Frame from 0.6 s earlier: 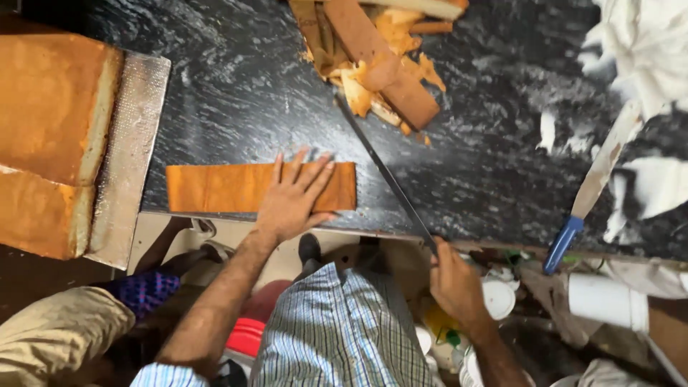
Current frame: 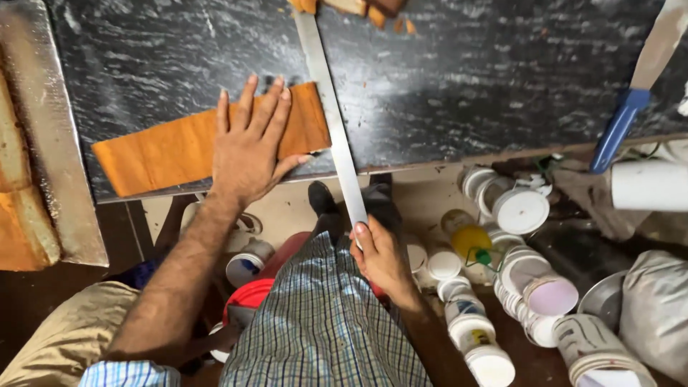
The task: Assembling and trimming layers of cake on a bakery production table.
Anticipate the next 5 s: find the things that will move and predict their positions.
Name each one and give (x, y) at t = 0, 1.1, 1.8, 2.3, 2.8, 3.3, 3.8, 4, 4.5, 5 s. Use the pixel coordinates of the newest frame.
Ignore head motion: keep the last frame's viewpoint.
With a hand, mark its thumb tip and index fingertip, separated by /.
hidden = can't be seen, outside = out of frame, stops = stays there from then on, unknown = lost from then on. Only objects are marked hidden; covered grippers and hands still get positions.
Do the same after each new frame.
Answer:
long knife with red handle: (342, 156) (315, 171) (289, 190) (262, 165) (236, 176) (146, 81) (133, 72) stops
brown-crusted cake strip: (210, 142) (246, 117) (264, 113) (285, 96) (300, 89) (308, 97) (287, 114) (269, 94) (215, 8) (215, 8)
pale yellow sponge cake layer: hidden hidden hidden hidden hidden hidden hidden (238, 145) (228, 105) (246, 125)
palette knife with blue handle: (645, 75) (645, 75) (645, 75) (645, 75) (645, 75) (645, 75) (645, 75) (645, 75) (645, 75) (687, 87)
left hand: (311, 158)/(286, 89) (290, 139)/(253, 81) (260, 125)/(225, 80) (155, 136)/(125, 112) (164, 129)/(132, 103) (235, 151)/(144, 101) (216, 167)/(161, 97) (187, 139)/(124, 58) (240, 139)/(165, 81) (254, 152)/(196, 111)
right hand: (360, 228)/(354, 242) (328, 237)/(324, 248) (300, 238)/(299, 250) (278, 234)/(274, 239) (248, 233)/(247, 244) (188, 216)/(187, 206) (283, 148)/(238, 82) (287, 115)/(250, 46) (292, 131)/(304, 64) (638, 164)/(660, 146)

